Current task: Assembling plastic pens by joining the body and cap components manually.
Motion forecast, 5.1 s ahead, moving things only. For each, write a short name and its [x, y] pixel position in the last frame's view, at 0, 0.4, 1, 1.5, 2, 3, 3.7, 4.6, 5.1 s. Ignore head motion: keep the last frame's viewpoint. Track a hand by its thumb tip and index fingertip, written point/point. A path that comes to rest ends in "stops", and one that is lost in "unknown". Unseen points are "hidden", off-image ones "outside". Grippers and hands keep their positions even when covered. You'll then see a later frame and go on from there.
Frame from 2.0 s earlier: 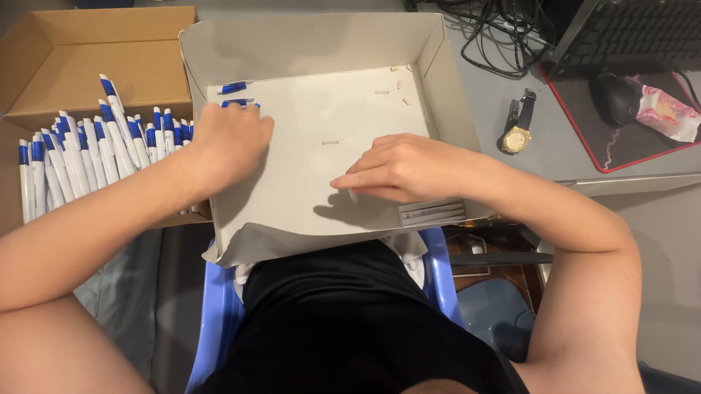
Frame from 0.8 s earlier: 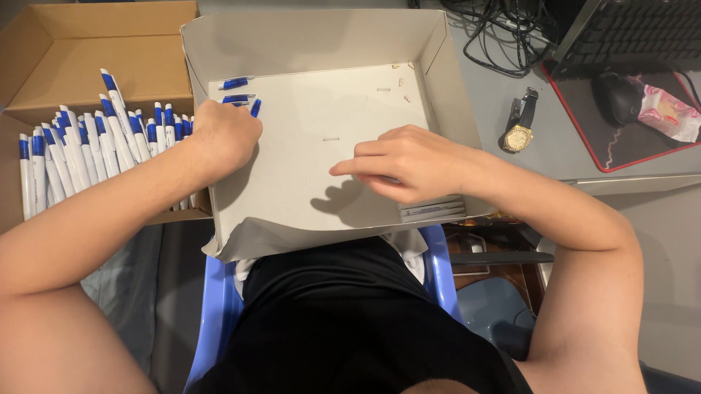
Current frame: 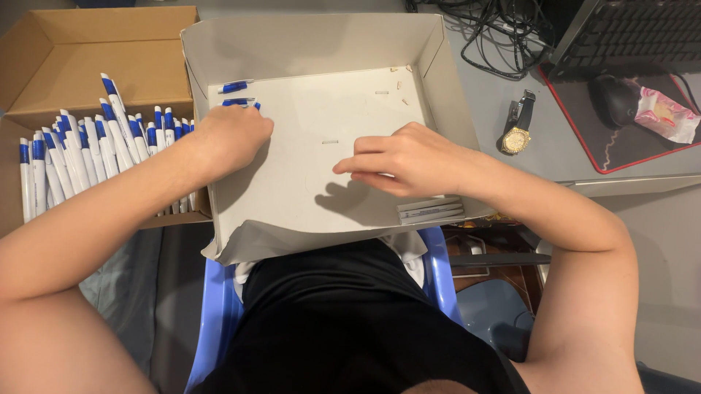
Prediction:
blue pen cap: hidden hidden [316, 138] [321, 138] [325, 145] [331, 167] [320, 165] [312, 172] [299, 165]
white pen barrel: [386, 175] [389, 171] [385, 159] [384, 150] [378, 151] [381, 165] [380, 163] [368, 168] [365, 161]
left hand: [243, 137]/[250, 143] [271, 148]/[285, 145] [314, 143]/[316, 129] [317, 140]/[330, 133] [318, 149]/[335, 142] [339, 170]/[353, 161] [338, 165]/[349, 161] [328, 176]/[338, 165] [317, 166]/[323, 162]
right hand: [356, 171]/[342, 172] [356, 162]/[342, 166] [357, 152]/[344, 153] [358, 147]/[341, 146] [355, 149]/[341, 145] [363, 164]/[363, 157] [369, 179]/[353, 140] [407, 160]/[393, 179] [412, 164]/[399, 149]

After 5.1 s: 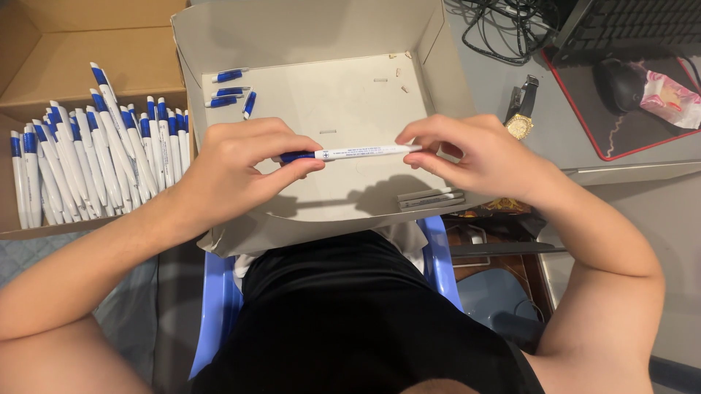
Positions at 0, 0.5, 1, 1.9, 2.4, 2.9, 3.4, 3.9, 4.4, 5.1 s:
blue pen cap: [298, 158] [299, 159] [309, 157] [307, 158] [308, 165] [301, 154] [304, 146] [297, 132] [292, 116] [299, 108]
white pen barrel: [365, 152] [363, 155] [372, 152] [371, 153] [370, 162] [363, 149] [362, 140] [354, 125] [346, 107] [348, 110]
left hand: [316, 158]/[322, 154] [318, 162]/[326, 151] [310, 166]/[325, 148] [307, 164]/[321, 155] [311, 173]/[323, 160] [302, 161]/[314, 153] [310, 158]/[317, 141] [300, 144]/[307, 129] [295, 127]/[303, 111] [300, 118]/[312, 103]
right hand: [413, 154]/[400, 140] [413, 149]/[399, 158] [420, 143]/[408, 159] [409, 154]/[417, 172] [408, 150]/[423, 181] [409, 151]/[401, 146] [405, 131]/[416, 160] [393, 122]/[383, 122] [385, 96]/[397, 124] [384, 110]/[398, 131]

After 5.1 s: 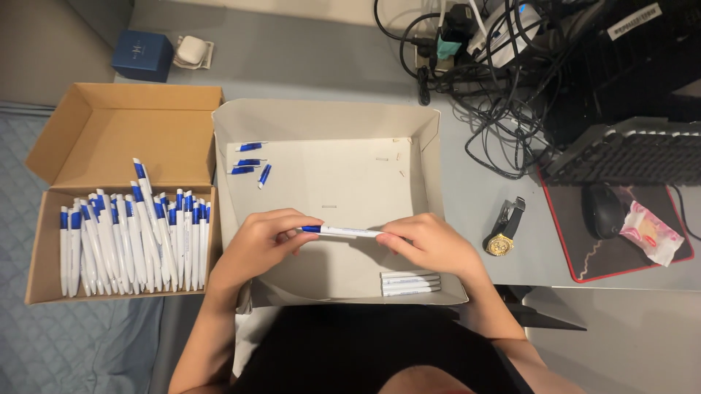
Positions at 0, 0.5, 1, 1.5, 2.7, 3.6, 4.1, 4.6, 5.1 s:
blue pen cap: [311, 229] [315, 221] [314, 227] [316, 229] [111, 193] hidden hidden hidden hidden
white pen barrel: [352, 232] [362, 219] [358, 227] [362, 229] [149, 235] hidden hidden hidden hidden
left hand: [311, 236]/[322, 226] [319, 229]/[324, 219] [316, 233]/[324, 223] [316, 235]/[326, 226] [121, 198]/[113, 196] [148, 208]/[134, 194] [287, 267]/[297, 254] [280, 283]/[283, 278] [283, 275]/[281, 280]
right hand: [381, 235]/[392, 252] [390, 228]/[384, 223] [384, 229]/[390, 245] [382, 235]/[390, 244] [386, 230]/[386, 236] [386, 230]/[387, 237] [389, 236]/[385, 239] [387, 235]/[384, 241] [387, 229]/[381, 235]

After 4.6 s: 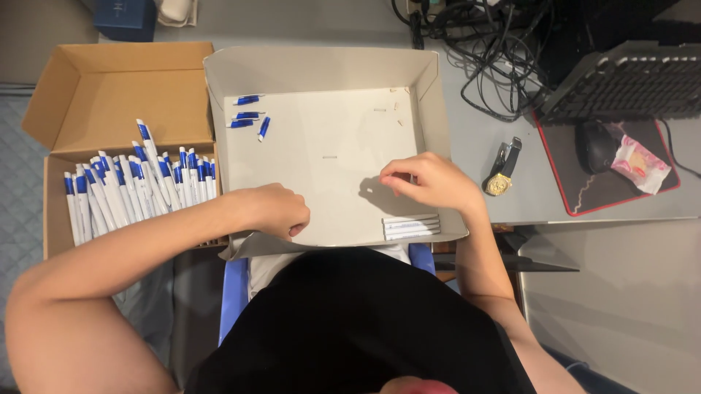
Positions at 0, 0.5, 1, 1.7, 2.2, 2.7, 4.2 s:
thin white ink refill: hidden hidden hidden [363, 177] [376, 160] stops
left hand: [283, 238]/[286, 234] [285, 232]/[284, 237] [284, 228]/[281, 236] [353, 181]/[356, 181] [350, 160]/[369, 135] [313, 128]/[335, 109] [345, 190]/[370, 159]

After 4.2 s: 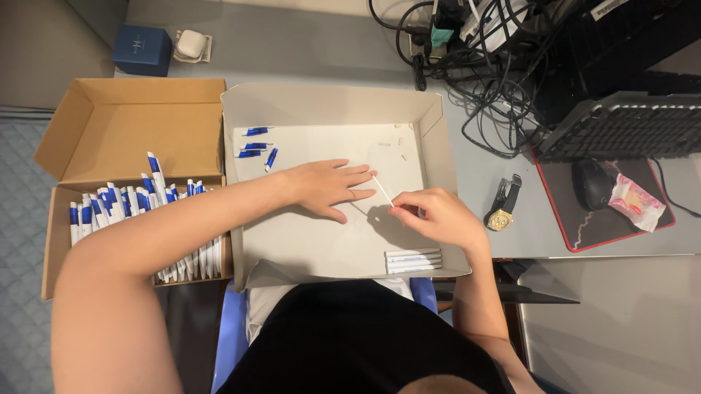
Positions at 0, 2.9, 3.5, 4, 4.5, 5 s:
right hand: [400, 211]/[396, 216] [397, 205]/[382, 204] [399, 209]/[389, 209] stops

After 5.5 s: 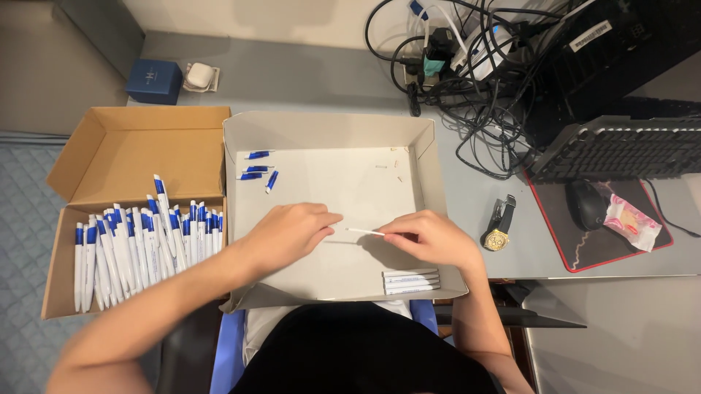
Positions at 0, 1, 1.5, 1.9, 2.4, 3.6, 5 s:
thin white ink refill: [368, 231] [363, 237] [364, 237] [365, 235] [364, 237] [366, 249] hidden
small metal spring: [341, 220] [342, 229] [343, 234] hidden hidden hidden hidden
left hand: [331, 229]/[334, 229] [337, 238]/[343, 241] [334, 233]/[342, 236] [335, 235]/[343, 238] [337, 236]/[345, 240] [345, 247]/[353, 246] [322, 221]/[351, 201]
right hand: [385, 234]/[374, 238] [385, 241]/[371, 243] [386, 239]/[374, 244] [387, 238]/[375, 245] [385, 239]/[376, 245] [380, 253]/[377, 252] [403, 285]/[399, 273]

